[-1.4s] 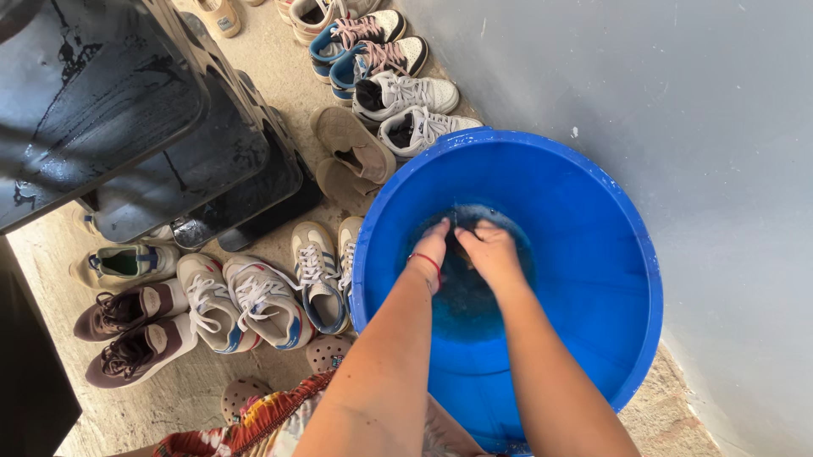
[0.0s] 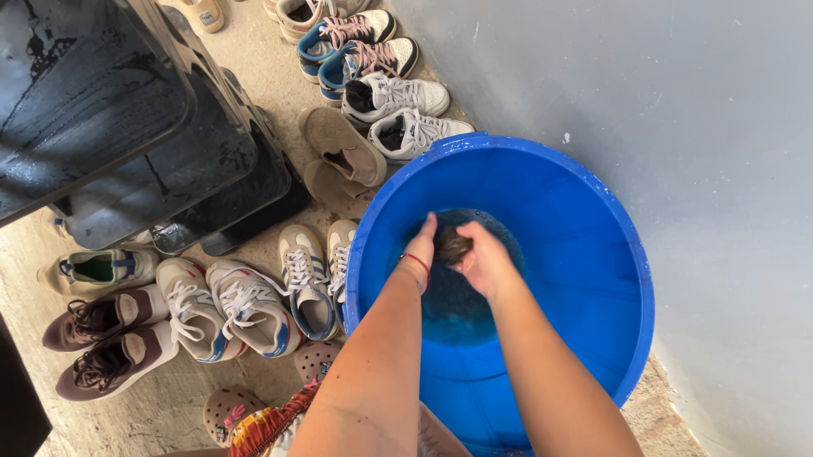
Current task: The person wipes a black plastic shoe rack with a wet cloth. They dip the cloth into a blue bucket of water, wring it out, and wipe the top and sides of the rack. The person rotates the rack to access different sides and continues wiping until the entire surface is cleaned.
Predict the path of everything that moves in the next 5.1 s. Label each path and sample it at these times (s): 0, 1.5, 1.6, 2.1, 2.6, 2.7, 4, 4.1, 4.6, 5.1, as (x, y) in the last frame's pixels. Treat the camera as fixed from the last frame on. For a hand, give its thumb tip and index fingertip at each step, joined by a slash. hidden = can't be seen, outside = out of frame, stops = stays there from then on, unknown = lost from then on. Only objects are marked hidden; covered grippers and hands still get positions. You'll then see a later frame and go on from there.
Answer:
brown wet cloth: (451, 245) (471, 279) (469, 285) (469, 285) (466, 289) (445, 319) outside outside outside outside
pink floral fabric: (286, 429) (286, 429) (286, 429) (286, 429) (286, 429) outside outside outside outside outside
left hand: (430, 214)/(428, 227) (490, 221)/(489, 238) (486, 221)/(482, 230) (492, 254)/(488, 255) (304, 266)/(313, 248) (246, 355)/(296, 334) outside outside outside outside
right hand: (467, 230)/(456, 228) (459, 276)/(473, 279) (458, 279)/(474, 286) (461, 290)/(476, 288) (452, 328)/(466, 304) (422, 363)/(423, 336) outside outside outside outside

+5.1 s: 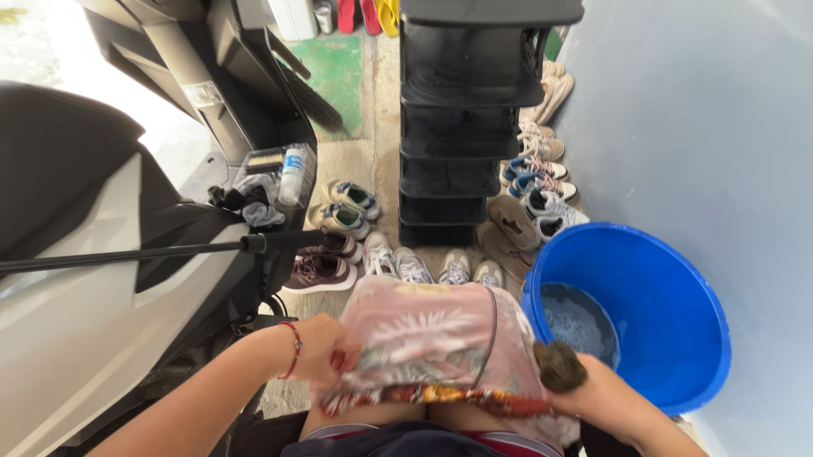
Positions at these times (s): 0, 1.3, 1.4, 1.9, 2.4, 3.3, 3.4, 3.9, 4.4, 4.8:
brown wet cloth: (558, 367) (387, 106) (374, 101) (389, 99) (384, 90) (405, 203) (415, 209) (489, 218) (461, 235) (439, 222)
black plastic shoe rack: (466, 114) (466, 114) (457, 99) (470, 117) (448, 94) (458, 108) (454, 91) (472, 109) (476, 100) (463, 91)
pink floral fabric: (438, 349) (449, 299) stops
left hand: (326, 387)/(339, 375) (370, 83)/(370, 69) (359, 59)/(363, 51) (401, 50)/(412, 54) (389, 23)/(385, 28) (401, 160)/(407, 171) (413, 163)/(421, 168) (479, 180)/(479, 182) (455, 198)/(451, 192) (367, 180)/(370, 173)
right hand: (545, 397)/(544, 382) (476, 23)/(467, 40) (484, 17)/(468, 34) (479, 42)/(479, 38) (490, 19)/(483, 14) (450, 95)/(491, 85) (447, 104)/(479, 102) (518, 117)/(518, 99) (529, 102)/(527, 84) (464, 89)/(483, 84)

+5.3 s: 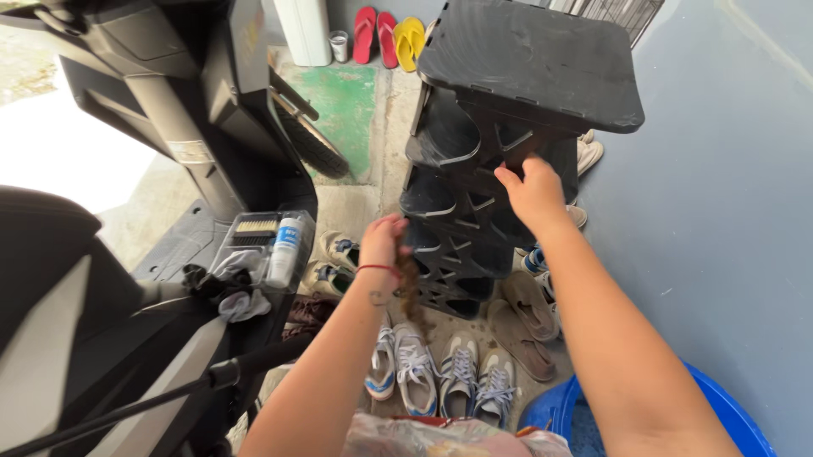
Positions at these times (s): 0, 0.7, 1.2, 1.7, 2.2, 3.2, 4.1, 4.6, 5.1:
brown wet cloth: (410, 286) (476, 275) (471, 271) (467, 250) (489, 268) (392, 162) (414, 185) (441, 211) (434, 233)
black plastic shoe rack: (493, 165) (505, 161) (505, 161) (505, 161) (505, 161) (476, 143) (486, 147) (478, 151) (476, 149)
left hand: (395, 227)/(398, 214) (442, 216)/(435, 186) (460, 251)/(481, 253) (402, 204)/(414, 196) (460, 293)/(484, 286) (413, 168)/(405, 168) (446, 202)/(448, 190) (468, 205)/(466, 197) (465, 238)/(461, 235)
right hand: (496, 171)/(508, 163) (512, 261)/(516, 266) (492, 245)/(505, 230) (572, 225)/(557, 224) (552, 191)/(538, 189) (487, 89)/(498, 69) (485, 95)/(491, 82) stops

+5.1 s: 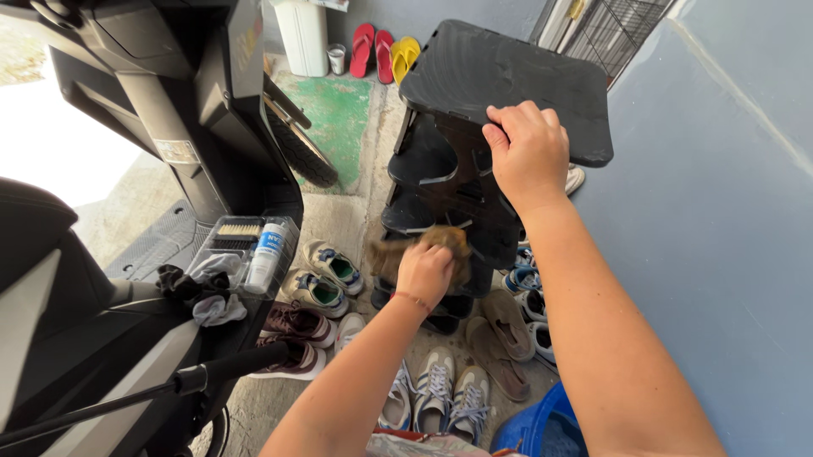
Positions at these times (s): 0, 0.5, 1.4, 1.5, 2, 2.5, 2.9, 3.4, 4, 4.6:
brown wet cloth: (423, 254) (436, 207) (418, 156) (408, 140) (420, 153) (393, 185) (436, 243) (378, 202) (395, 145) (368, 196)
left hand: (453, 262)/(450, 258) (483, 226)/(475, 192) (434, 110)/(420, 100) (458, 115)/(439, 105) (411, 98)/(406, 99) (418, 183)/(406, 168) (472, 246)/(461, 216) (419, 207)/(408, 184) (419, 165)/(401, 139) (441, 191)/(436, 161)
right hand: (485, 127)/(490, 116) (497, 122)/(492, 114) (502, 116)/(497, 98) (504, 116)/(500, 94) (507, 107)/(517, 81) (509, 109)/(516, 87) (504, 116)/(511, 91) (499, 125)/(505, 100) (500, 126)/(502, 101) (507, 124)/(511, 100)

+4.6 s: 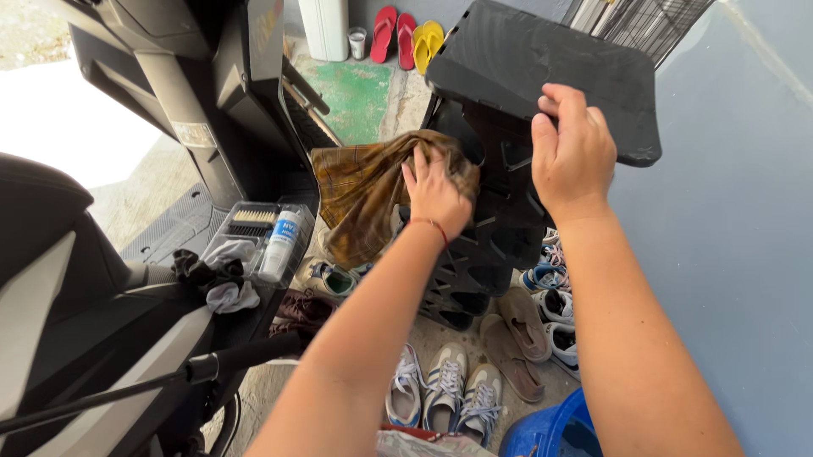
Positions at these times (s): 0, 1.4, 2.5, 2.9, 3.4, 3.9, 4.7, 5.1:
brown wet cloth: (387, 188) (466, 227) (486, 260) (474, 320) (461, 245) (462, 256) (446, 249) (437, 253)
left hand: (463, 186)/(459, 155) (461, 246)/(456, 242) (495, 290)/(481, 279) (451, 242)/(443, 244) (479, 161)/(476, 159) (476, 165)/(472, 162) stops
right hand: (541, 118)/(547, 92) (539, 121)/(547, 91) (518, 247)/(481, 257) (496, 288)/(490, 278) (461, 257)/(473, 234) (463, 268)/(477, 249) (451, 265)/(442, 240) (444, 275)/(434, 262)

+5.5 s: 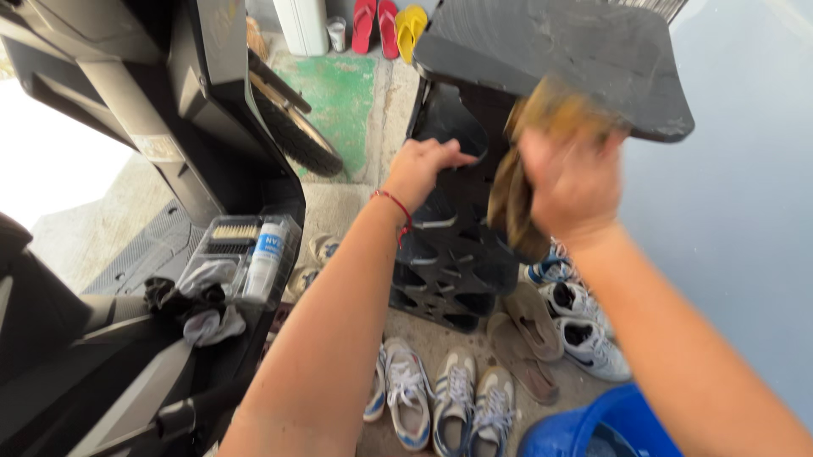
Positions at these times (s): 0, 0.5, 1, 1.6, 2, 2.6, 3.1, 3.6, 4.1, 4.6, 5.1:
brown wet cloth: (540, 152) (461, 234) (432, 251) (442, 272) (447, 284) (448, 280) (452, 282) (445, 276) (437, 269) (429, 262) (441, 277)
black plastic shoe rack: (508, 165) (504, 165) (495, 168) (483, 177) (489, 176) (484, 183) (474, 199) (480, 218) (473, 217) (472, 217) (477, 208)
left hand: (456, 144)/(470, 157) (461, 179)/(460, 160) (398, 270)/(402, 252) (432, 248)/(443, 223) (426, 263)/(441, 235) (405, 265)/(425, 237) (405, 271)/(427, 238) (409, 266)/(425, 243) stops
right hand: (543, 159)/(530, 128) (461, 259)/(448, 242) (448, 282)/(434, 266) (447, 292)/(437, 280) (460, 303)/(449, 288) (465, 304)/(454, 290) (463, 304)/(456, 292) (434, 297)/(421, 280) (426, 291)/(413, 275) (422, 284)/(417, 268) (453, 298)/(455, 289)

